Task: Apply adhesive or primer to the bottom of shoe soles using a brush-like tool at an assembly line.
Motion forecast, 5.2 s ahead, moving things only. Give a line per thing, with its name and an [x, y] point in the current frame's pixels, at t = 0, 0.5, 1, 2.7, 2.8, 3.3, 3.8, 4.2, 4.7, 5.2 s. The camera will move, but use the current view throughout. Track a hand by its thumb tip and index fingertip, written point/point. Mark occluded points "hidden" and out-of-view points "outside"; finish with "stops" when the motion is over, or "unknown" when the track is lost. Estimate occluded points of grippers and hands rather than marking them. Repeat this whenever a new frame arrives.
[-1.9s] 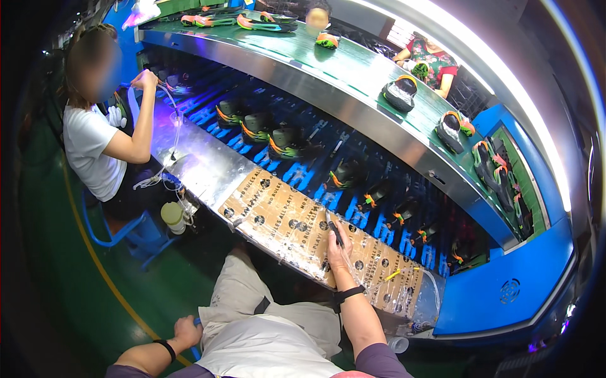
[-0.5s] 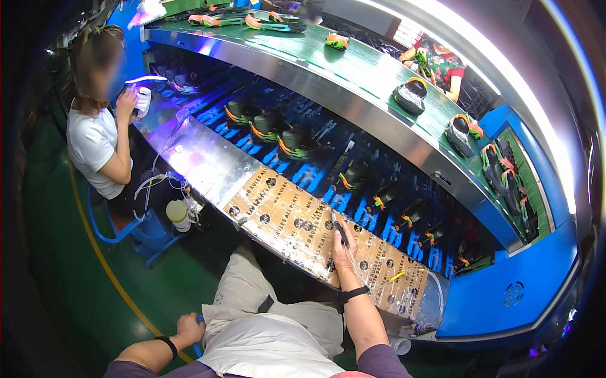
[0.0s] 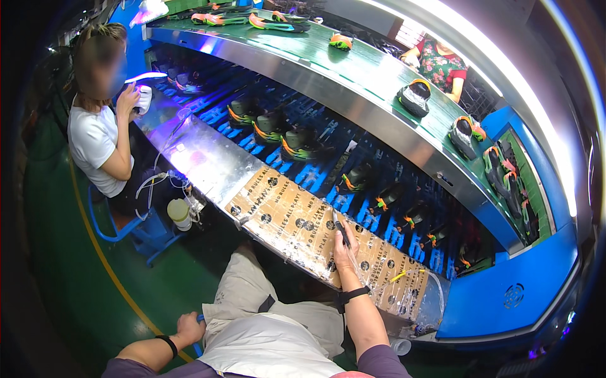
black glue brush with tube: [341, 231] [342, 230] [342, 230] [339, 228] [339, 228] [337, 229] [332, 234] [332, 235] [333, 230] [336, 251]
black sole with orange heel: [279, 24] [279, 24] [279, 24] [279, 24] [279, 24] [279, 24] [279, 24] [279, 24] [265, 23] [257, 179]
left hand: [203, 323]/[197, 319] [204, 323]/[197, 318] [205, 323]/[199, 318] [202, 317]/[198, 314] [201, 315]/[198, 311] [232, 159]/[236, 146] [255, 19]/[256, 10] [251, 21]/[253, 17] [264, 27]/[251, 22] [260, 172]/[268, 173]
right hand: [338, 232]/[344, 222] [338, 232]/[344, 221] [338, 231]/[344, 221] [334, 230]/[341, 219] [335, 230]/[341, 220] [335, 232]/[341, 221] [330, 239]/[335, 226] [327, 239]/[335, 225] [329, 233]/[336, 222] [332, 251]/[333, 243]

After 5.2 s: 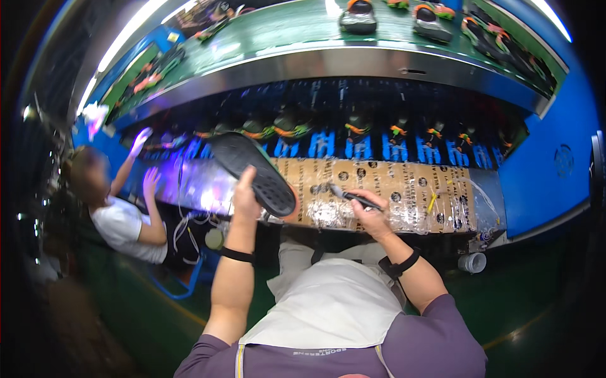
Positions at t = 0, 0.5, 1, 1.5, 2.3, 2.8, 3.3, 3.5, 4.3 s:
black glue brush with tube: [358, 199] [324, 184] [312, 176] [308, 179] [293, 187] [289, 205] [283, 211] [284, 206] [289, 197]
black sole with orange heel: [254, 174] [300, 208] [306, 211] [307, 213] [295, 210] [283, 206] [253, 191] [240, 186] [283, 148]
left hand: [252, 167]/[261, 164] [265, 202]/[302, 189] [276, 200]/[307, 190] [278, 202]/[307, 191] [265, 199]/[294, 185] [256, 194]/[282, 181] [227, 184]/[263, 169] [216, 178]/[252, 163] [244, 126]/[280, 125]
right hand: [353, 201]/[351, 193] [317, 188]/[313, 184] [303, 178]/[300, 174] [299, 181]/[298, 176] [289, 192]/[283, 185] [289, 214]/[281, 203] [283, 223]/[272, 212] [283, 215]/[276, 203] [290, 219]/[272, 208]

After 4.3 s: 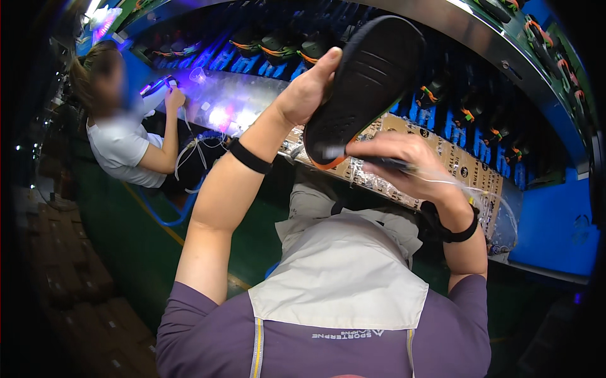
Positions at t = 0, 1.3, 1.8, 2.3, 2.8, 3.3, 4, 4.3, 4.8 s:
black glue brush with tube: [371, 159] [378, 137] [353, 144] [354, 115] [339, 143] [328, 160] [334, 174] [340, 165] [350, 179]
black sole with orange heel: [365, 90] [330, 156] [337, 145] [338, 147] [323, 137] [316, 129] [287, 100] [286, 86] [344, 90]
left hand: [330, 47]/[372, 62] [308, 155]/[344, 156] [313, 150]/[344, 143] [311, 145]/[352, 142] [295, 145]/[333, 133] [286, 141]/[320, 125] [262, 113]/[319, 103] [251, 96]/[315, 87] [294, 76]/[340, 85]
right hand: [363, 185]/[346, 166] [368, 136]/[365, 132] [344, 142]/[344, 133] [347, 115]/[350, 97] [330, 148]/[326, 133] [325, 164]/[316, 149] [331, 189]/[318, 168] [338, 179]/[325, 158] [347, 194]/[329, 173]

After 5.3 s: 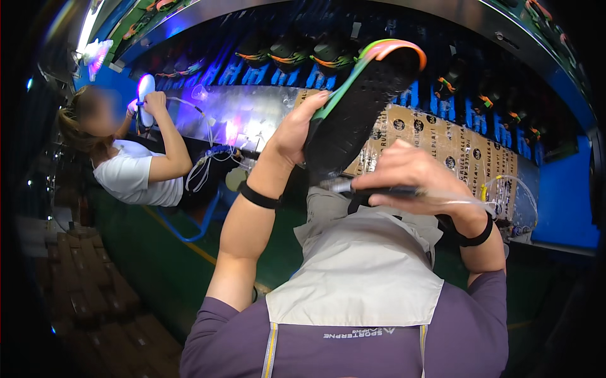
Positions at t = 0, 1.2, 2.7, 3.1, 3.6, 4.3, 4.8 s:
black glue brush with tube: [377, 189] [392, 135] [408, 142] [405, 144] [403, 145] [400, 144] [415, 140]
black sole with orange heel: [360, 109] [342, 127] outside stops
black sole with orange heel: hidden hidden outside outside outside [217, 7] [333, 140]
left hand: [322, 92]/[353, 98] [333, 143]/[345, 121] outside outside outside [216, 13]/[214, 8] [310, 128]/[339, 122]
right hand: [378, 200]/[364, 186] [387, 134]/[381, 127] [406, 145]/[408, 133] [401, 148]/[404, 134] [398, 150]/[402, 134] [395, 147]/[398, 135] [403, 139]/[398, 133]

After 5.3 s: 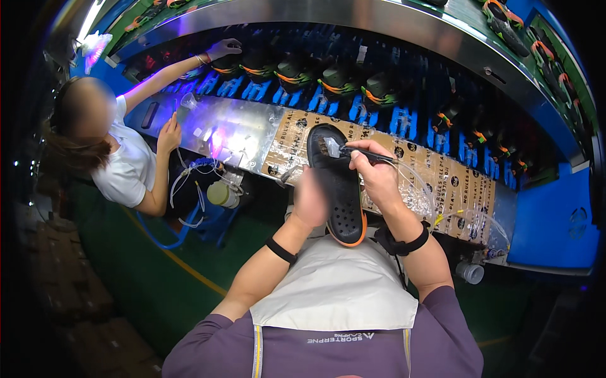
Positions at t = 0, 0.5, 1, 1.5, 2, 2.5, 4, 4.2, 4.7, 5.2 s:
black glue brush with tube: [365, 154] [362, 150] [368, 190] [354, 161] [347, 179] [349, 200] [379, 169] [391, 159] [369, 139] [342, 178]
black sole with orange heel: [336, 184] [341, 187] [331, 177] [336, 186] [306, 161] [281, 131] [310, 102] [297, 161] [333, 175] [328, 164]
left hand: [303, 164]/[341, 161] [310, 165]/[346, 160] [304, 157]/[342, 156] [305, 162]/[341, 159] [273, 139]/[321, 129] [243, 114]/[304, 100] [280, 78]/[319, 83] [247, 139]/[296, 144] [310, 177]/[344, 175] [302, 168]/[336, 164]
right hand: [352, 154]/[347, 148] [352, 150]/[349, 141] [358, 198]/[352, 188] [349, 169]/[343, 151] [340, 185]/[337, 169] [337, 216]/[324, 199] [369, 179]/[362, 164] [382, 162]/[378, 155] [358, 138]/[358, 132] [335, 180]/[332, 174]

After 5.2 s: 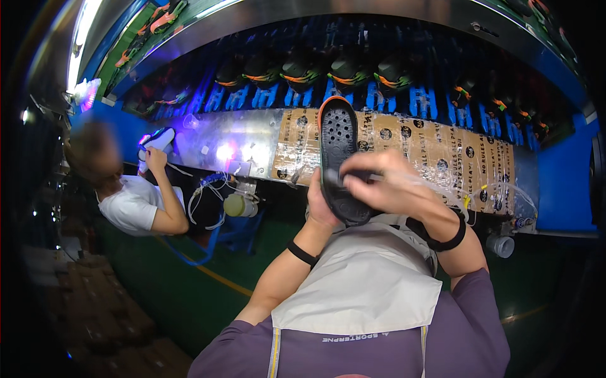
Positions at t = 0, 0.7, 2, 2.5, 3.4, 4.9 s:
black glue brush with tube: [358, 177] [337, 166] [343, 207] [354, 197] [367, 137] [396, 144]
black sole with orange heel: [343, 160] [338, 158] [289, 121] [329, 116] [339, 145] [305, 146]
left hand: [317, 168]/[351, 158] [308, 169]/[342, 153] [257, 139]/[313, 120] [282, 118]/[331, 113] [309, 138]/[347, 137] [276, 149]/[314, 137]
right hand: [350, 181]/[346, 174] [337, 167]/[328, 154] [339, 220]/[325, 208] [350, 213]/[332, 199] [363, 140]/[359, 122] [393, 148]/[396, 134]

